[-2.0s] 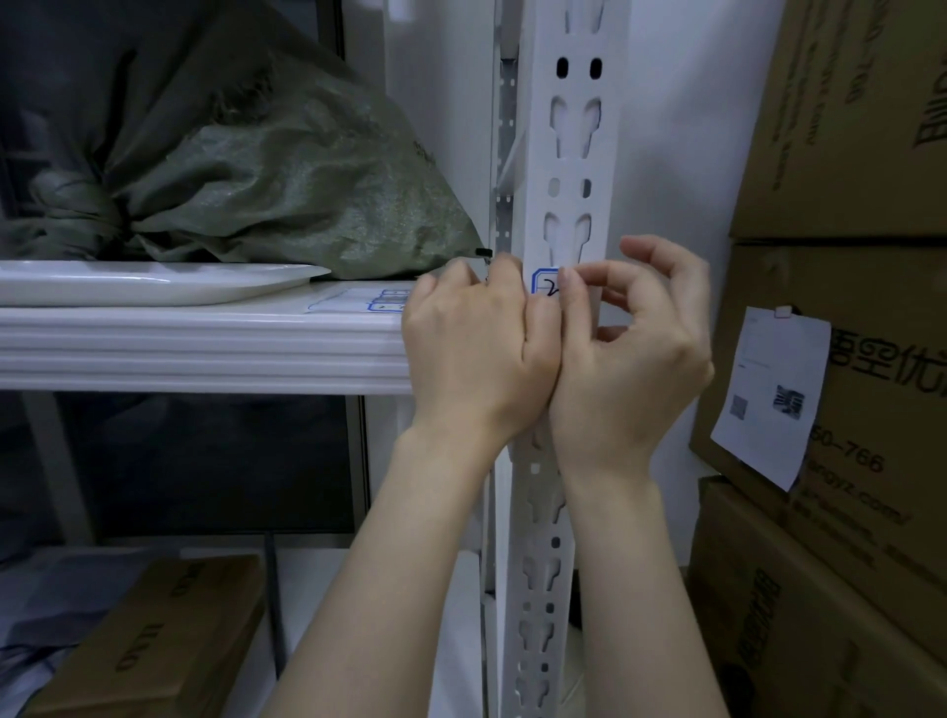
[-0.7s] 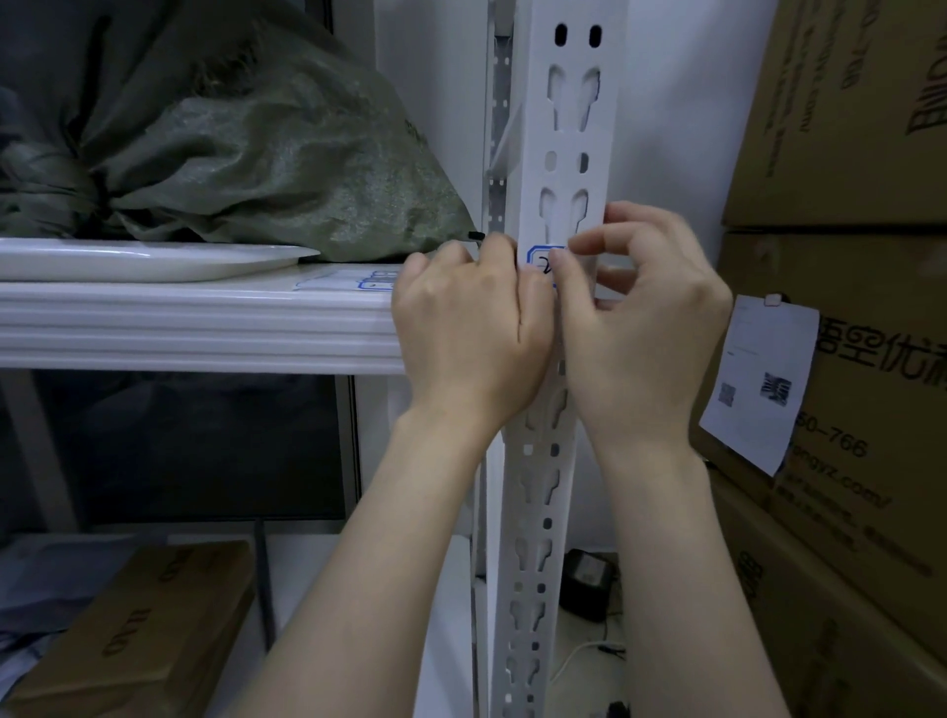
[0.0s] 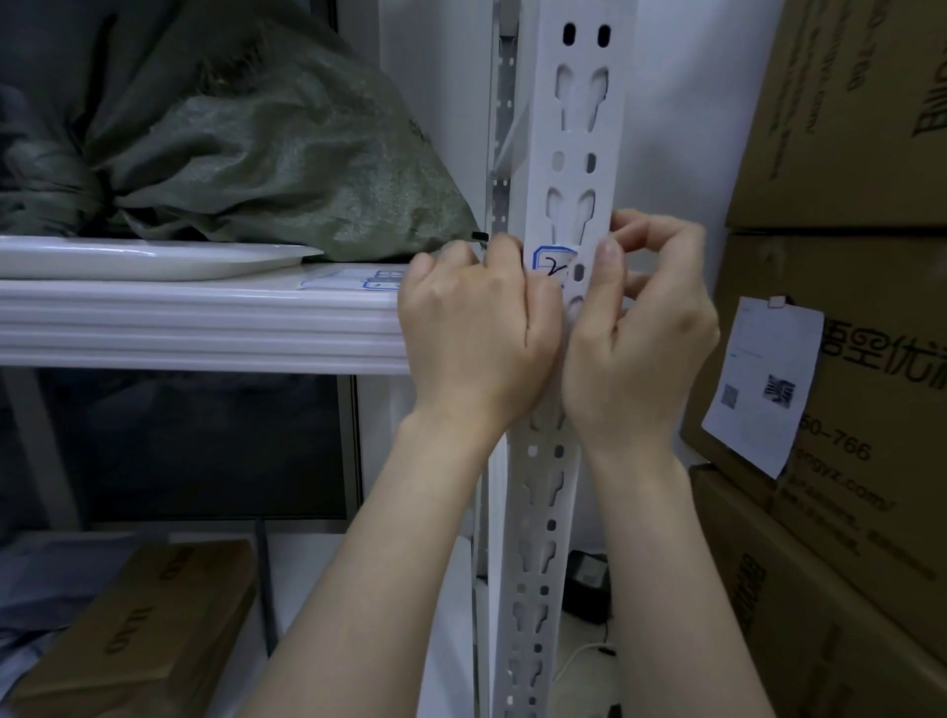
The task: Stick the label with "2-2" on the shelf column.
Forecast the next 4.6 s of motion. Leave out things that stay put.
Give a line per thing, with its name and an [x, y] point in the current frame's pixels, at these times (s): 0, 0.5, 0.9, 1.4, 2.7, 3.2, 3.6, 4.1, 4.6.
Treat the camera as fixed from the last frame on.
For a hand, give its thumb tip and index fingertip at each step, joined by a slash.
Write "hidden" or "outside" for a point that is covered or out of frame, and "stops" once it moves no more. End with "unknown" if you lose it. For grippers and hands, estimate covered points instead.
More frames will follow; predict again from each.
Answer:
left hand: [520, 260]/[507, 292] [544, 229]/[513, 281] [539, 232]/[510, 281] [533, 231]/[508, 277] stops
right hand: [614, 238]/[615, 242] [580, 239]/[580, 257] [579, 246]/[577, 250] [570, 248]/[573, 248] [574, 242]/[573, 257] [567, 248]/[572, 258] [565, 251]/[573, 262] [569, 244]/[571, 255] [578, 246]/[577, 257]

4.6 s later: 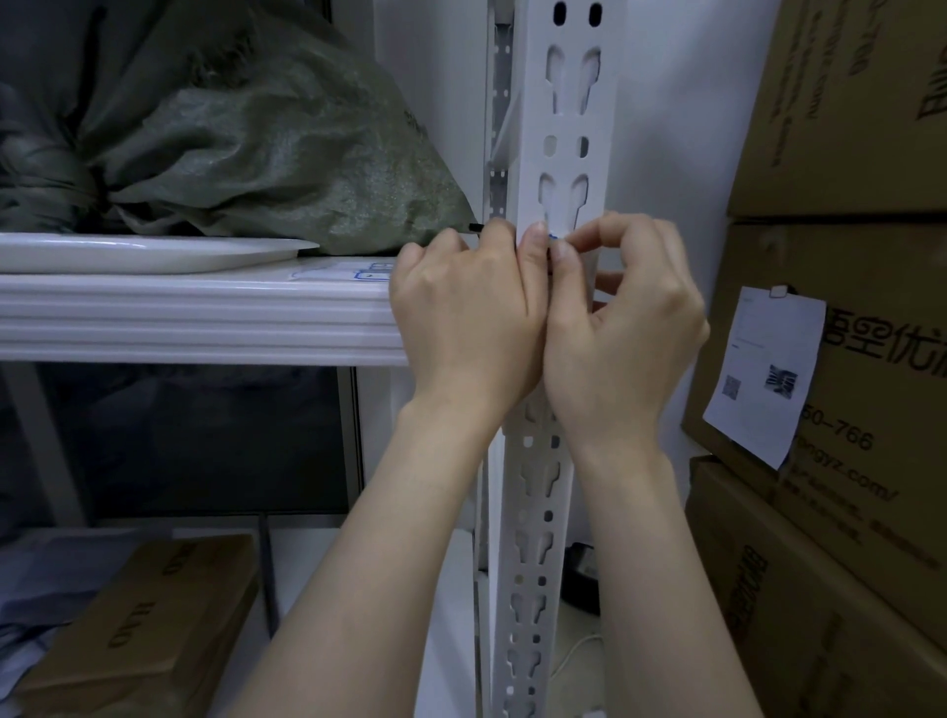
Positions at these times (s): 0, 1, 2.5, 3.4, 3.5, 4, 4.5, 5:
small torn label scrap: hidden [580, 221] [554, 249] [548, 246] [546, 250] [537, 267] [540, 269] [536, 260]
left hand: [522, 222]/[498, 269] [523, 221]/[500, 266] [521, 204]/[509, 217] [509, 254]/[510, 254] [512, 255]/[512, 259] [521, 264]/[529, 264] [521, 272]/[532, 264] [520, 256]/[528, 264]
right hand: [570, 233]/[571, 244] [572, 231]/[587, 220] [576, 258]/[546, 243] [549, 262]/[554, 240] [544, 273]/[547, 247] [538, 274]/[540, 263] [547, 268]/[543, 278] [529, 272]/[527, 267]

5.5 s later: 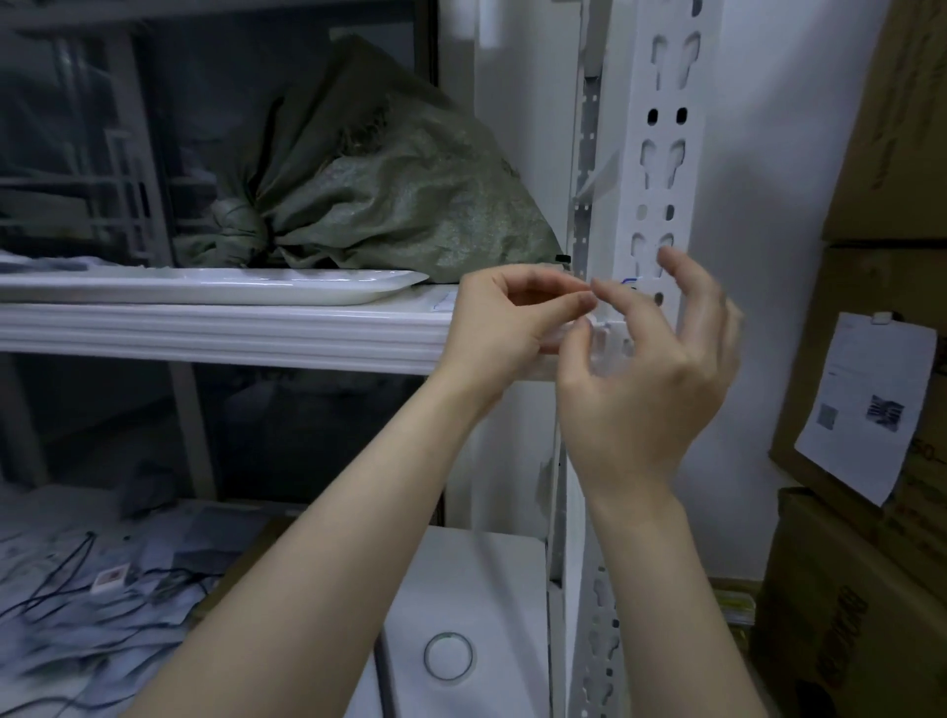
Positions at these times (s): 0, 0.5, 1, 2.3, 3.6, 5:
small torn label scrap: [593, 293] [473, 272] [365, 269] hidden hidden hidden
left hand: [584, 301]/[584, 298] [472, 272]/[463, 284] [366, 262]/[360, 260] [593, 269]/[591, 252] [655, 299]/[634, 280] [643, 294]/[624, 285]
right hand: [591, 309]/[595, 280] [469, 347]/[471, 316] [454, 359]/[465, 329] [678, 281]/[678, 317] [653, 316]/[658, 302] [657, 320]/[658, 304]

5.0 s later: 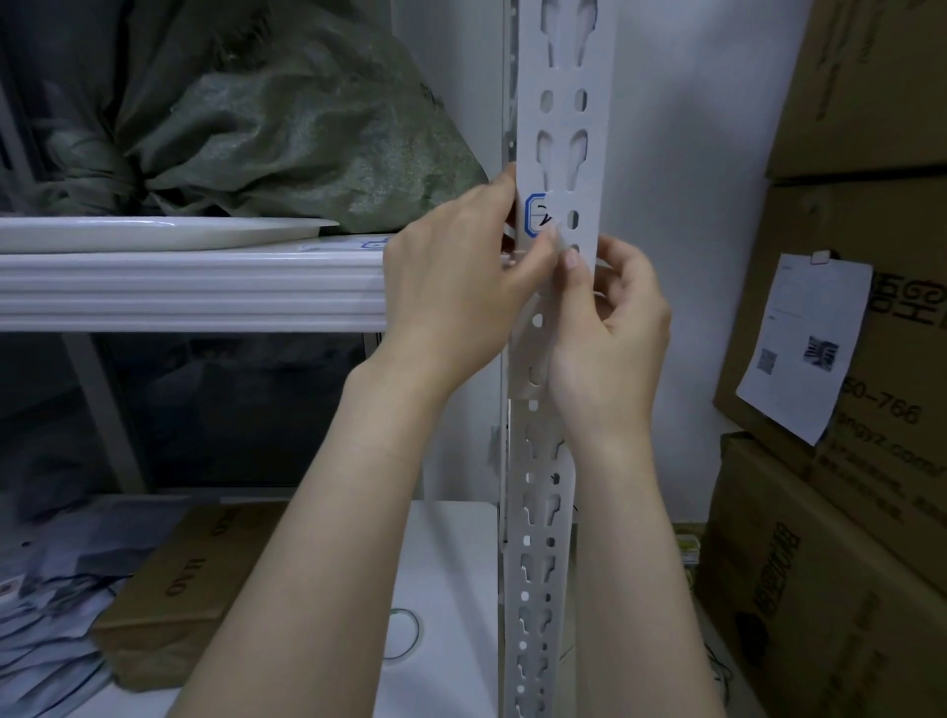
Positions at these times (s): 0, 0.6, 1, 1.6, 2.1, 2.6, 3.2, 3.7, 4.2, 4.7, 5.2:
left hand: [554, 213]/[535, 207] [551, 207]/[530, 206] [549, 211]/[529, 193] [563, 205]/[534, 197] [553, 211]/[535, 196] [531, 198]/[519, 204] [546, 202]/[534, 197] [565, 201]/[533, 191] stops

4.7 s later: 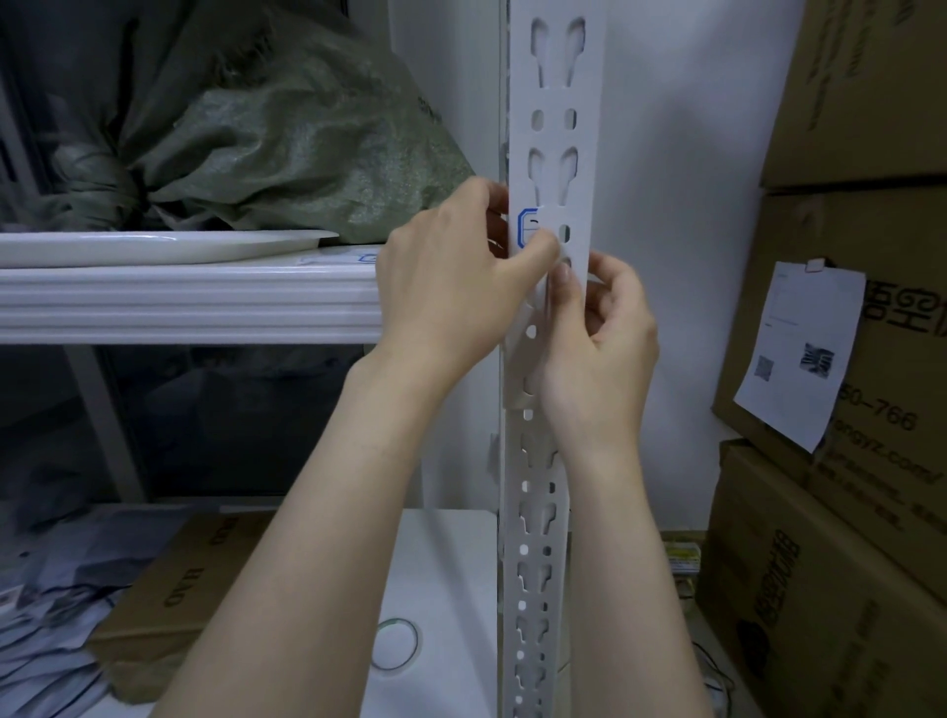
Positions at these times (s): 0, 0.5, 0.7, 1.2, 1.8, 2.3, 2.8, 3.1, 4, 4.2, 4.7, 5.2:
left hand: [550, 217]/[518, 203] [556, 217]/[520, 206] [551, 219]/[519, 205] [536, 228]/[518, 206] [548, 221]/[517, 206] [576, 220]/[522, 206] [546, 217]/[516, 206] [561, 227]/[520, 206] stops

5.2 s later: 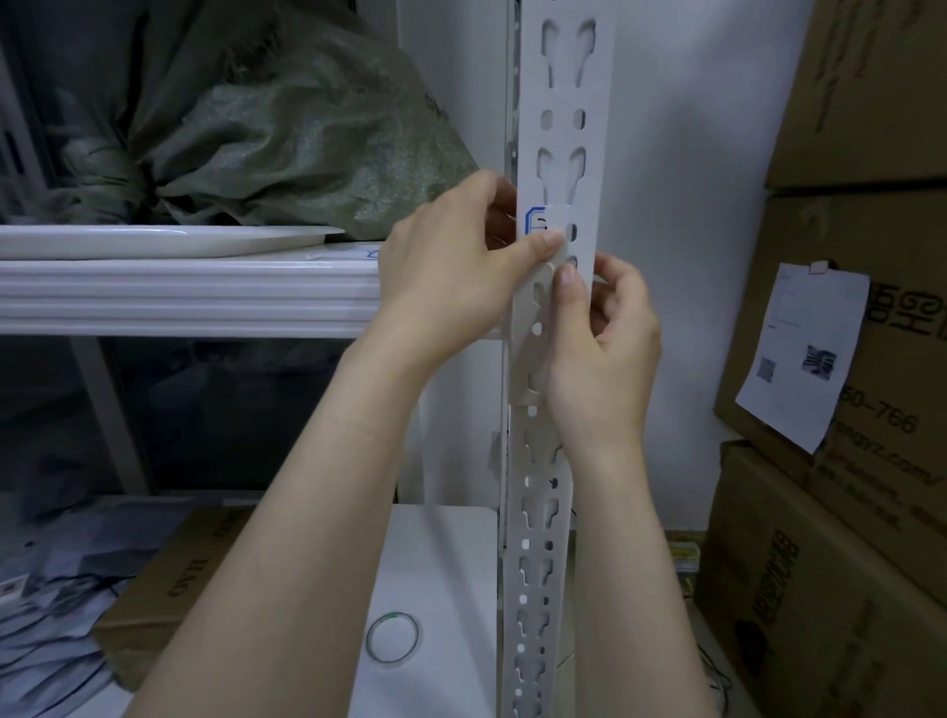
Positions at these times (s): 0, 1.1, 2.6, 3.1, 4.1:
left hand: [567, 219]/[527, 208] [557, 217]/[525, 206] [510, 203]/[510, 225] [507, 189]/[496, 209] [503, 232]/[509, 214]
right hand: [567, 263]/[579, 249] [570, 261]/[579, 248] [572, 236]/[601, 207] [540, 226]/[549, 208] [553, 246]/[555, 226]

